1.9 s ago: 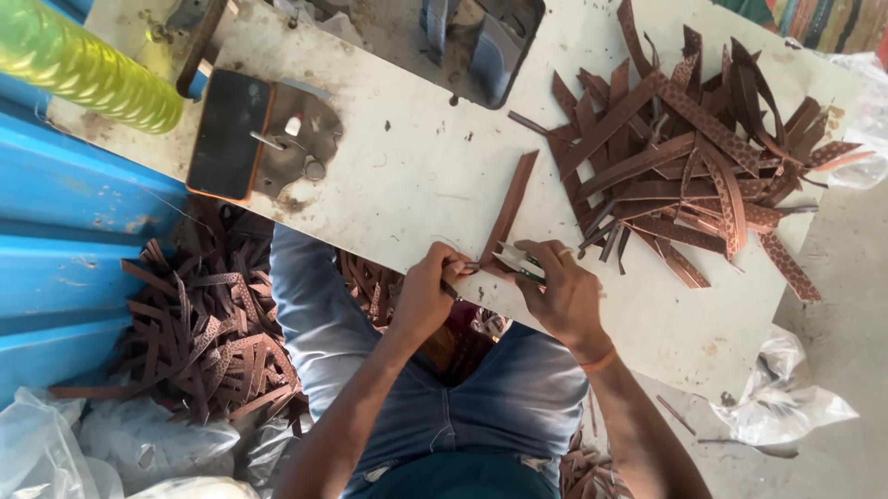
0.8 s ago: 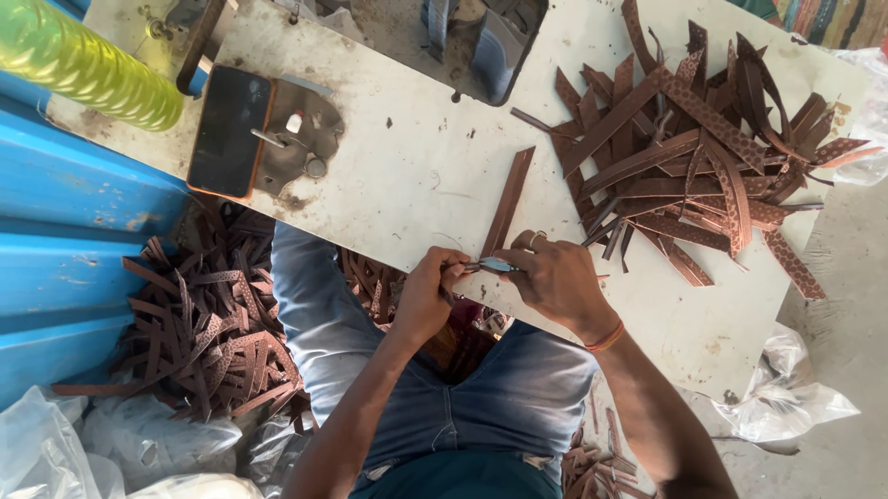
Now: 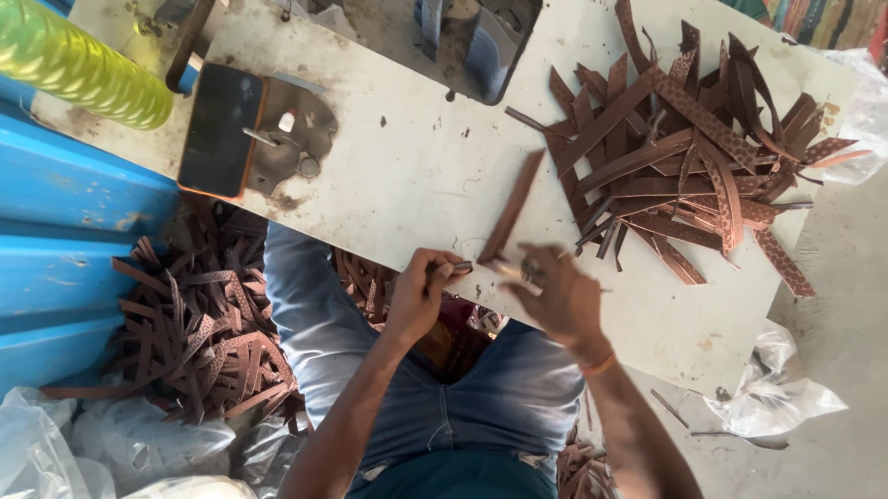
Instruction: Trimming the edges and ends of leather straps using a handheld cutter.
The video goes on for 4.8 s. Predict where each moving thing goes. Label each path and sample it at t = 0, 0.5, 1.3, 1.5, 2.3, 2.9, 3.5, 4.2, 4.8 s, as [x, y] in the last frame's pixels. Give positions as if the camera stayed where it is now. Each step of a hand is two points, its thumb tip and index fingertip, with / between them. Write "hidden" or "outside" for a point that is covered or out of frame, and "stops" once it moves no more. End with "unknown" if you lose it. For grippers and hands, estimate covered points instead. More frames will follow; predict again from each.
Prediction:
handheld thread snip cutter: [516, 272] [383, 370] [602, 217] [525, 280] [531, 262] [534, 276] [516, 263] [515, 271] [515, 274]
brown V-shaped leather strap: [504, 225] [339, 362] hidden hidden hidden hidden hidden hidden hidden
brown V-shaped leather strap: [630, 98] [630, 98] [570, 173] [489, 212] [504, 217] [506, 229] stops
left hand: [447, 267]/[449, 266] [425, 323]/[420, 321] [434, 310]/[429, 302] [448, 325]/[447, 316] [492, 257]/[485, 249] [492, 276]/[487, 264] [493, 270]/[486, 266] [492, 265]/[487, 260] [487, 265]/[486, 258]
right hand: [507, 279]/[518, 257] [415, 360]/[402, 329] [613, 230]/[615, 214] [518, 275]/[521, 258] [513, 260]/[517, 242] [522, 275]/[528, 261] [513, 268]/[515, 253] [525, 277]/[523, 267] [523, 281]/[520, 269]

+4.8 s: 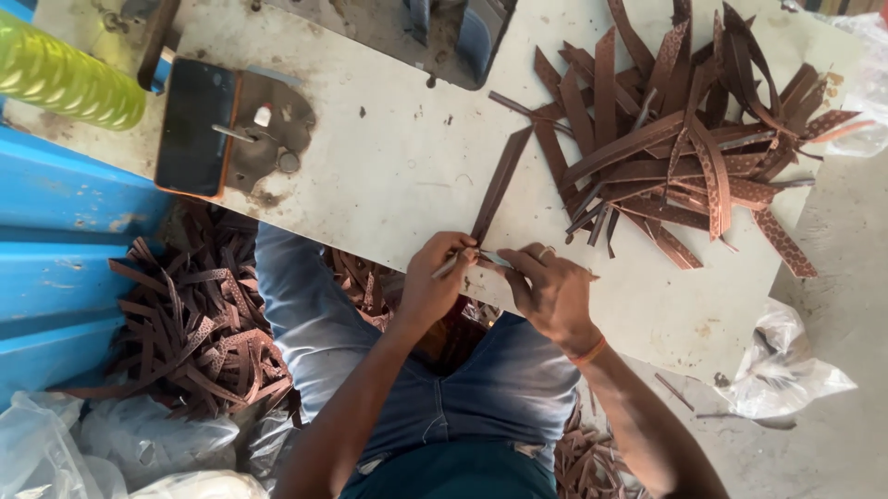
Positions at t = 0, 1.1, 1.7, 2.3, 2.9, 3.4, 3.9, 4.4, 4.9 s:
handheld thread snip cutter: [497, 259] [493, 261] [494, 255] [514, 264] [522, 271] [495, 266] [493, 264] [493, 261] [487, 260]
brown V-shaped leather strap: [490, 208] [492, 216] [489, 213] [492, 217] [500, 225] [499, 226] [494, 218] stops
right hand: [505, 267]/[502, 255] [502, 263]/[496, 257] [506, 259]/[497, 252] [501, 269]/[519, 239] [505, 271]/[521, 244] [504, 271]/[500, 256] [499, 273]/[500, 256] [502, 266]/[499, 255] [494, 260]/[490, 254]

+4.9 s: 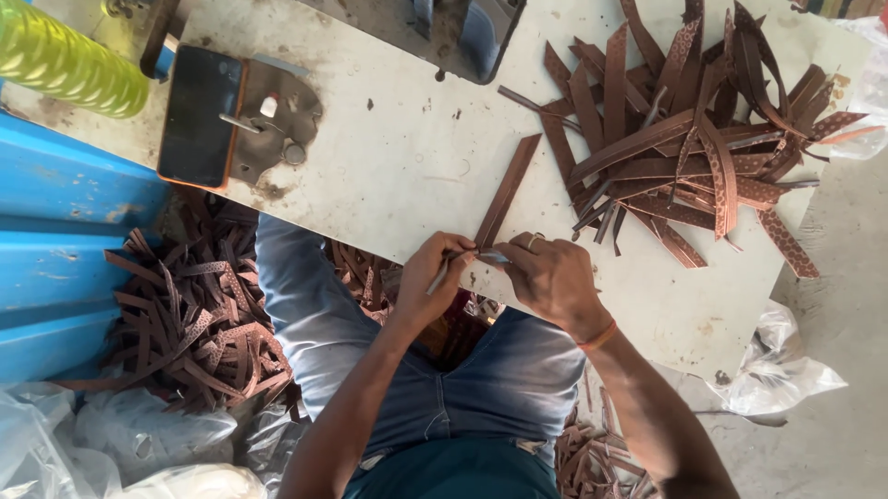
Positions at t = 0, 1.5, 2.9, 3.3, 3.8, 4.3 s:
handheld thread snip cutter: [494, 256] [494, 258] [688, 191] [562, 241] [501, 268] [507, 270]
brown V-shaped leather strap: [673, 125] [673, 125] [664, 150] [474, 222] [469, 225] [492, 220]
left hand: [468, 254]/[466, 245] [458, 249]/[455, 247] [422, 288]/[417, 287] [446, 333]/[440, 332] [458, 259]/[460, 253] [477, 258]/[470, 238]
right hand: [501, 257]/[497, 251] [496, 263]/[497, 252] [666, 186]/[688, 172] [532, 249]/[530, 224] [493, 268]/[477, 243] [516, 274]/[496, 250]

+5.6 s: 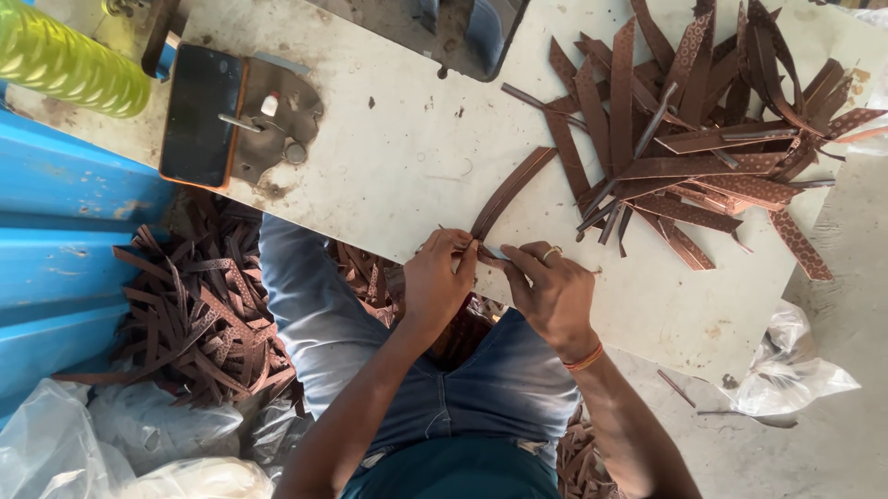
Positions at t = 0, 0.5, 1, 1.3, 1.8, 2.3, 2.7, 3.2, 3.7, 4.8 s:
left hand: [475, 243]/[467, 244] [478, 251]/[468, 251] [473, 252]/[469, 245] [474, 252]/[470, 245] [478, 260]/[471, 254] [479, 266]/[470, 257] [475, 261]/[465, 253] [466, 252]/[459, 244] [482, 251]/[475, 248] [471, 246]/[463, 244]

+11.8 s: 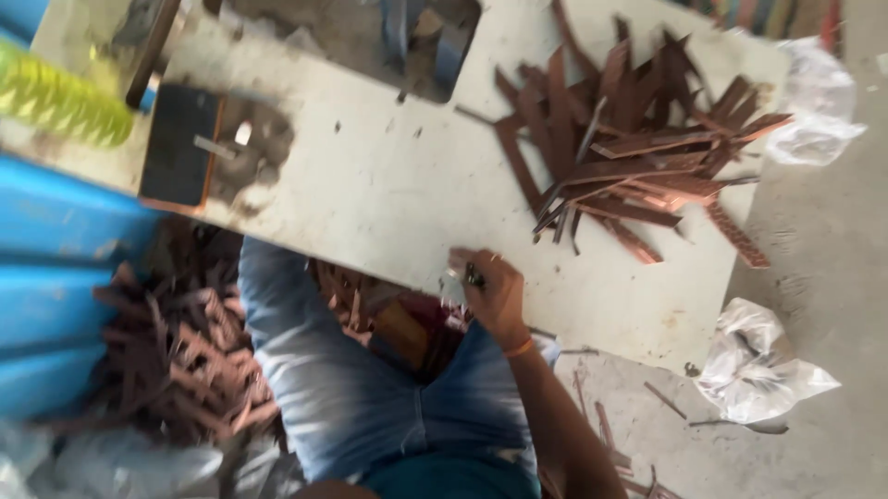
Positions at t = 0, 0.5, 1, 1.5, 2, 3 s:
handheld thread snip cutter: [469, 274] [598, 195] [517, 257] [483, 276] [472, 244] [460, 265]
brown V-shaped leather strap: [604, 172] [624, 163] [461, 233] [394, 227] [412, 220] [447, 222]
right hand: [470, 280]/[456, 256] [593, 190]/[591, 176] [495, 248]/[495, 227] [471, 269]/[460, 251] [456, 250]/[465, 243] [459, 268]/[462, 252]

